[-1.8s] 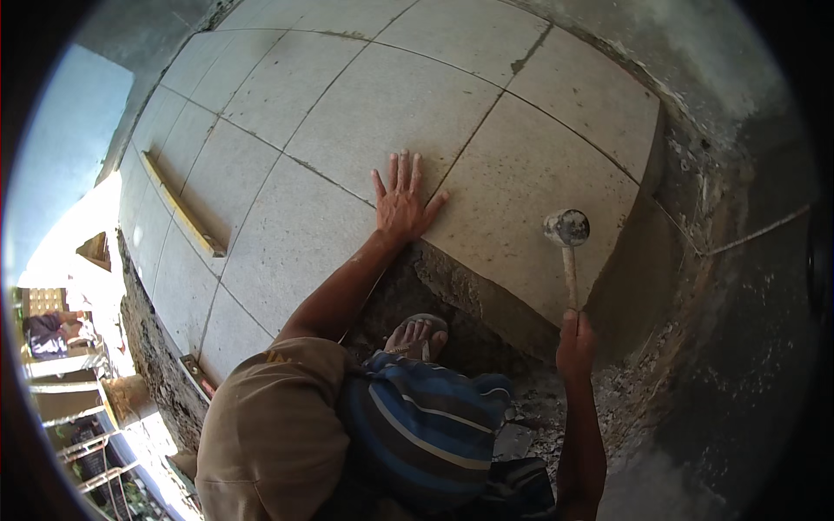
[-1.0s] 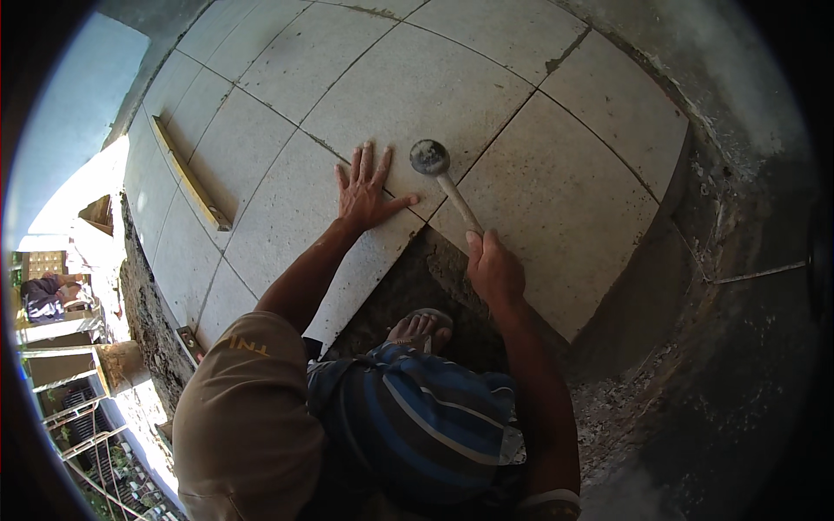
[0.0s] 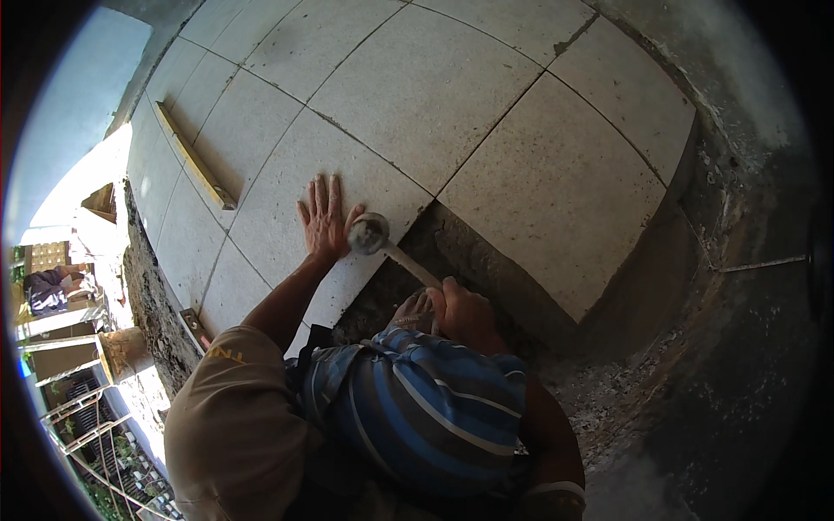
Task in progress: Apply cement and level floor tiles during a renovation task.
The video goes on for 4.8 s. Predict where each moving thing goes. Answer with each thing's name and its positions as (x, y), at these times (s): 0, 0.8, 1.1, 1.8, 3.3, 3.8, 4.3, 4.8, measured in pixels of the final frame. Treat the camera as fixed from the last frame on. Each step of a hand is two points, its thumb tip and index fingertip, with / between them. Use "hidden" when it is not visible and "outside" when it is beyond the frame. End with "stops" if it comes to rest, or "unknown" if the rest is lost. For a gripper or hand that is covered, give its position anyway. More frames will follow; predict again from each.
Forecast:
rubber mallet with wooden handle: (388, 247) (386, 238) (394, 229) (392, 245) (331, 290) (344, 237) (264, 360) (292, 345)
left hand: (361, 209)/(332, 176) (359, 209)/(332, 177) (360, 209)/(334, 178) (365, 207)/(336, 175) (318, 263)/(284, 233) (301, 276)/(265, 254) (277, 316)/(250, 309) (271, 319)/(252, 308)
right hand: (430, 290)/(447, 295) (429, 290)/(446, 293) (438, 281)/(454, 285) (437, 289)/(455, 293) (381, 305)/(402, 302) (396, 282)/(416, 287) (318, 344)/(341, 329) (333, 346)/(357, 333)

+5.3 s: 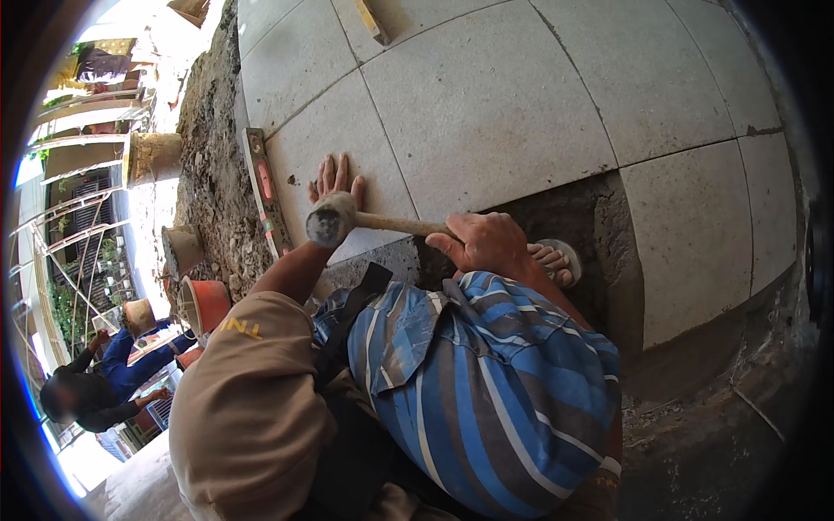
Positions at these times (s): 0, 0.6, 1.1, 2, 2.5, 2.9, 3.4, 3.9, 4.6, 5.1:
rubber mallet with wooden handle: (362, 220) (328, 238) (352, 232) (356, 260) (353, 223) (353, 254) (353, 239) (366, 205) (327, 151) (339, 145)
left hand: (362, 182)/(342, 157) (329, 196)/(296, 193) (328, 195)/(297, 192) (331, 196)/(299, 194) (332, 198)/(300, 193) (330, 196)/(299, 193) (331, 195)/(301, 192) (340, 199)/(304, 193) (351, 192)/(299, 191) (350, 193)/(298, 192)
right hand: (432, 241)/(462, 237) (394, 234)/(426, 224) (404, 242)/(437, 233) (415, 247)/(445, 236) (422, 239)/(455, 232) (412, 254)/(440, 238) (414, 246)/(442, 236) (419, 226)/(448, 224) (392, 174)/(412, 170) (401, 173)/(422, 171)

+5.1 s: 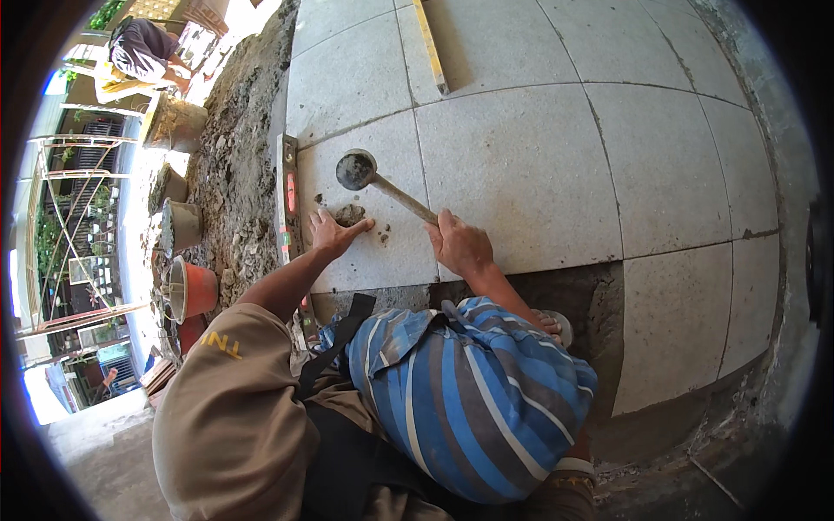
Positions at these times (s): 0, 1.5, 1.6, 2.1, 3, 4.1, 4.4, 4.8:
rubber mallet with wooden handle: (377, 181) (606, 262) (586, 252) (624, 298) (639, 342) (642, 345) (649, 347) (651, 359)
left hand: (370, 226)/(317, 211) (425, 184)/(397, 145) (437, 172)/(408, 140) (509, 206)/(500, 159) (635, 288)/(659, 248) (641, 297)/(660, 248) unknown
right hand: (429, 224)/(447, 225) (585, 318)/(589, 324) (566, 308)/(571, 315) (592, 344)/(591, 354) (599, 376)/(593, 385) (607, 379)/(599, 386) (609, 382)/(598, 389) (612, 390)/(596, 396)

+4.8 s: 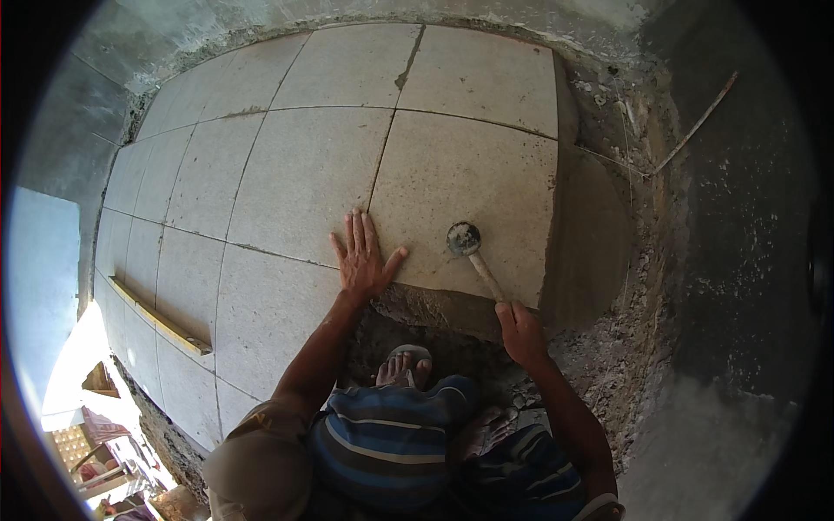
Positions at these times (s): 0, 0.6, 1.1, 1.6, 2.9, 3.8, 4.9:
rubber mallet with wooden handle: (474, 257) (552, 205) (530, 192) (478, 181) stops
rectangular metal trowel: (536, 426) (536, 426) (536, 426) (536, 426) (536, 426) (536, 426) (600, 339)
left hand: (406, 250)/(366, 215) (433, 228)/(400, 184) (429, 229)/(398, 184) (422, 229)/(394, 186) (483, 309)/(482, 295) (352, 301)/(331, 274) (465, 231)/(448, 174)
right hand: (501, 306)/(509, 320) (549, 250)/(535, 271) (533, 242)/(527, 257) (493, 232)/(507, 233) (566, 304)/(566, 300) (583, 337)/(581, 334) (594, 363)/(589, 373)

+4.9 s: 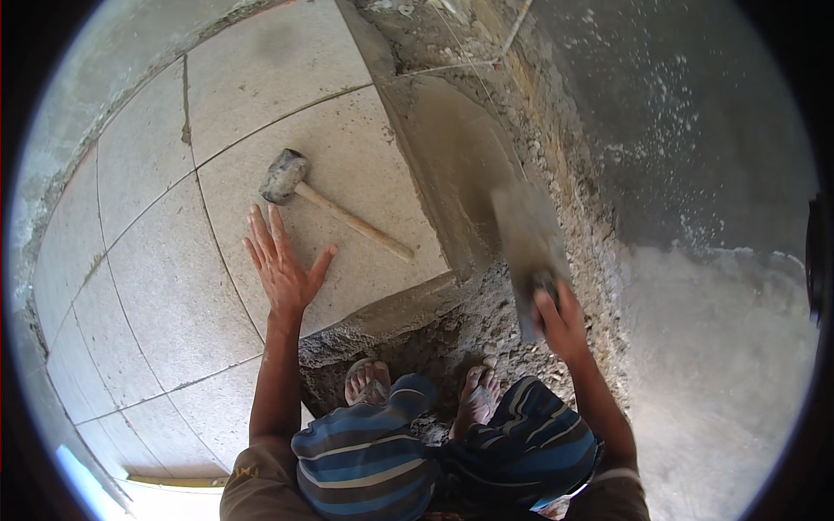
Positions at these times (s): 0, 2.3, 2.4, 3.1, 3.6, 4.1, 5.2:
rectangular metal trowel: (533, 258) (467, 175) (461, 174) (445, 163) (433, 127) (526, 245) (497, 166)
left hand: (332, 246)/(279, 206) (285, 353)/(268, 329) (284, 352)/(268, 327) (283, 349)/(267, 328) (278, 349)/(262, 327) stops
right hand: (541, 293)/(541, 301) (484, 205)/(502, 204) (481, 200)/(500, 198) (434, 195)/(458, 193) (428, 145)/(447, 151) (518, 265)/(531, 269) (501, 183)/(512, 180)

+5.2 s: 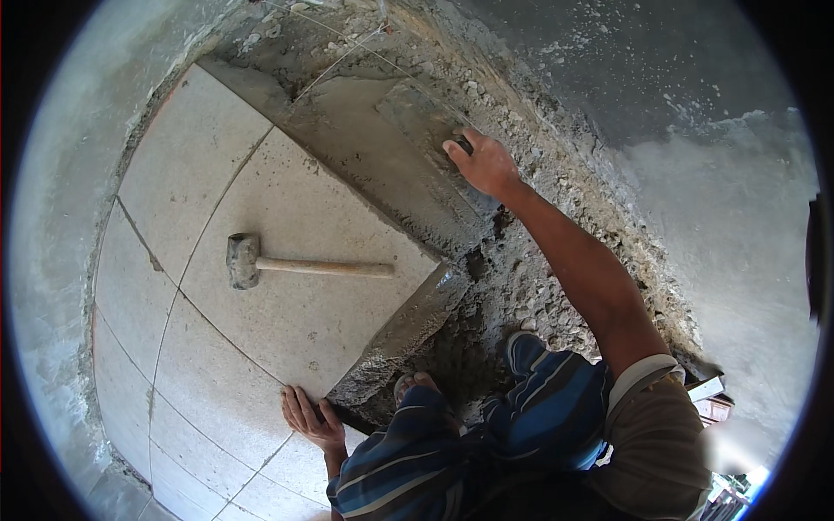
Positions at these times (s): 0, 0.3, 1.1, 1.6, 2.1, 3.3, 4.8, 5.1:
rectangular metal trowel: (434, 137) (449, 217) (430, 170) (478, 167) (463, 209) (554, 275) hidden (600, 396)
left hand: (322, 402)/(296, 389) (322, 404)/(296, 390) (322, 404)/(296, 392) (323, 401)/(298, 389) (324, 402)/(299, 390) (316, 380)/(292, 362) (347, 281)/(336, 254) (344, 268)/(340, 249)
right hand: (449, 150)/(463, 138) (466, 238)/(474, 212) (451, 194)/(468, 176) (490, 193)/(505, 179) (491, 215)/(502, 199) (566, 295)/(569, 288) (588, 415)/(591, 415) (594, 419)/(593, 426)

